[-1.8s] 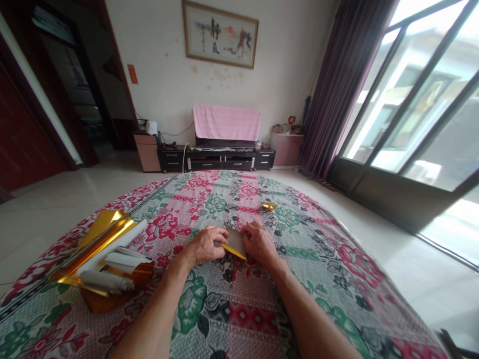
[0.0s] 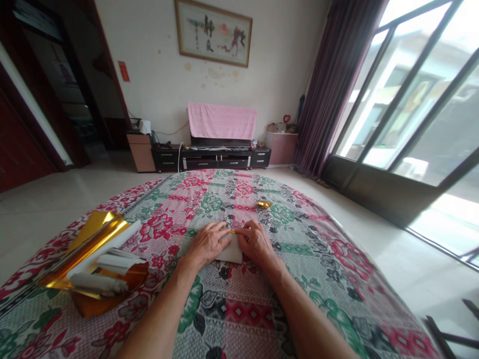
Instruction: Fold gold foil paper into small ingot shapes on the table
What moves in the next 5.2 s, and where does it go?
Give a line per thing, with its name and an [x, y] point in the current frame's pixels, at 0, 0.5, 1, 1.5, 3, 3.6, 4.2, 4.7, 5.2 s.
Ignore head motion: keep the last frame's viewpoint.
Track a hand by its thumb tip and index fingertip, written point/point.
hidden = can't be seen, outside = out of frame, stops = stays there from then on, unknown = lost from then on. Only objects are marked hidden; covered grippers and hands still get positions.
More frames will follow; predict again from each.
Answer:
small gold foil sheet with white backing: [232, 247] [230, 247] [223, 240] [223, 240] [225, 240] [227, 239] [228, 233] stops
left hand: [229, 239]/[232, 230] [223, 235]/[226, 230] [216, 231]/[217, 225] [217, 231]/[218, 225] [224, 243]/[227, 235] [224, 247]/[225, 242] [227, 241]/[225, 243] [223, 238]/[225, 242] [223, 240]/[227, 240]
right hand: [240, 234]/[233, 231] [245, 235]/[239, 237] [231, 251]/[231, 246] [231, 249]/[229, 248] [236, 252]/[229, 252] [238, 252]/[232, 253] [240, 243]/[235, 246] [237, 217]/[234, 223] [233, 223]/[231, 227]

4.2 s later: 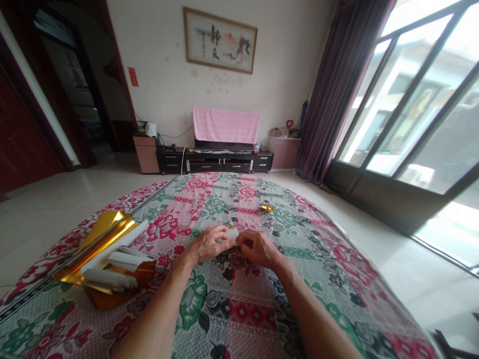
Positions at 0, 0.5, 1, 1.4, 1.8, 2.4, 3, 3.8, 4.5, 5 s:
small gold foil sheet with white backing: [232, 235] [233, 234] [230, 234] [228, 229] [227, 229] [227, 230] [225, 226] stops
left hand: [231, 242]/[228, 245] [227, 240]/[229, 244] [227, 242]/[231, 242] [221, 227]/[224, 228] [219, 226]/[223, 229] [220, 225]/[224, 226] [220, 223]/[221, 221] stops
right hand: [244, 246]/[239, 248] [241, 220]/[237, 226] [237, 226]/[234, 229] [235, 224]/[232, 225] unknown

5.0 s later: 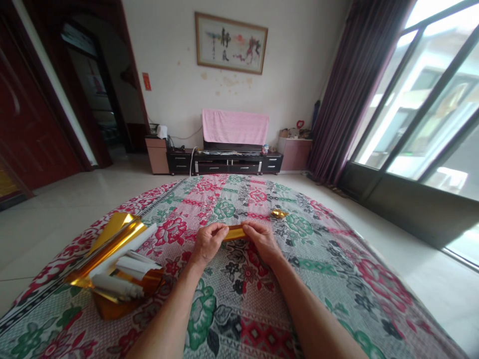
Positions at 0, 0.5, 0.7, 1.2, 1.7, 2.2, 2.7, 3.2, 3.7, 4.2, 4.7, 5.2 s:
small gold foil sheet with white backing: [235, 232] [234, 232] [234, 233] [232, 240] stops
left hand: [228, 228]/[229, 229] [227, 228]/[228, 229] [226, 228]/[228, 229] [222, 234]/[225, 239] [221, 234]/[223, 239] [221, 234]/[223, 239] [222, 233]/[223, 238] [221, 233]/[223, 238] [221, 234]/[223, 235] [225, 235]/[226, 237] [228, 243]/[227, 239] [218, 245]/[226, 239]
right hand: [244, 227]/[241, 224] [244, 227]/[240, 225] [244, 227]/[239, 226] [242, 233]/[236, 235] [242, 234]/[236, 236] [242, 234]/[237, 237] [241, 234]/[238, 233] [241, 233]/[237, 235] [239, 232]/[236, 236] [238, 236]/[236, 237] [238, 244]/[236, 237] [247, 241]/[236, 239]

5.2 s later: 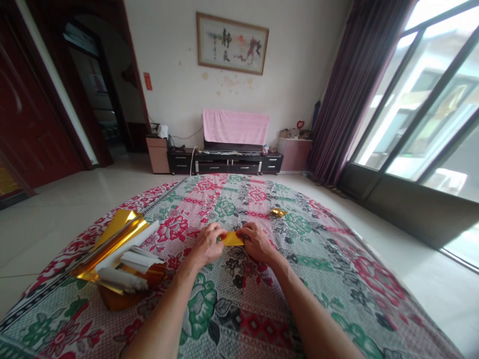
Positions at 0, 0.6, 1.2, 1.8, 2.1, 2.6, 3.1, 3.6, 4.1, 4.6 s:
small gold foil sheet with white backing: [233, 239] [231, 239] [230, 239] [230, 236] [230, 235] [233, 236] [232, 238] [232, 237] [233, 229] [233, 230]
left hand: [219, 242]/[227, 237] [219, 241]/[227, 237] [216, 242]/[227, 237] [222, 243]/[229, 238] [224, 238]/[226, 241] [225, 234]/[226, 238] stops
right hand: [247, 239]/[237, 236] [243, 243]/[238, 236] [241, 244]/[234, 245] [241, 237]/[238, 241] [239, 233]/[237, 237] [239, 231]/[237, 234] [240, 235]/[237, 236] [240, 237]/[238, 235] [242, 232]/[238, 230] [241, 232]/[238, 232]

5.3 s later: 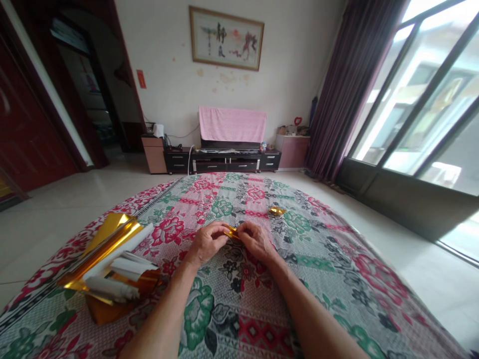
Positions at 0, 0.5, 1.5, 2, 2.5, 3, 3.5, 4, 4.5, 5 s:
left hand: [226, 237]/[231, 234] [228, 236]/[230, 227] [227, 231]/[228, 224] [227, 231]/[228, 220] [227, 231]/[227, 220] [227, 231]/[227, 220] [227, 232]/[228, 221] [228, 232]/[228, 221] [227, 229]/[227, 223] [226, 228]/[226, 232]
right hand: [241, 234]/[238, 236] [241, 235]/[236, 236] [235, 236]/[230, 236] [236, 234]/[230, 239] [234, 236]/[229, 240] [235, 234]/[230, 240] [232, 237]/[231, 243] [233, 237]/[231, 244] stops

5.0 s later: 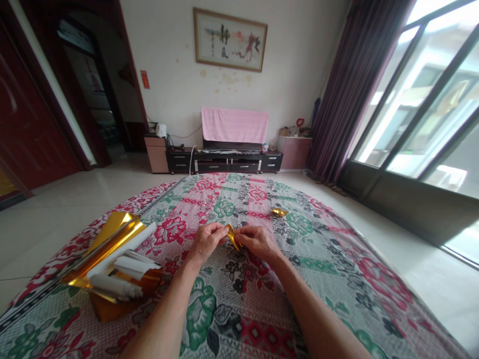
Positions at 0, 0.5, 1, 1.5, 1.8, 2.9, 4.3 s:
left hand: [229, 228]/[228, 233] [233, 230]/[233, 233] [229, 225]/[230, 228] [237, 229]/[235, 234] [236, 229]/[234, 233] [235, 229]/[234, 232] [225, 221]/[223, 223]
right hand: [237, 236]/[237, 245] [236, 231]/[232, 234] [235, 234]/[234, 238] [237, 228]/[236, 231] stops

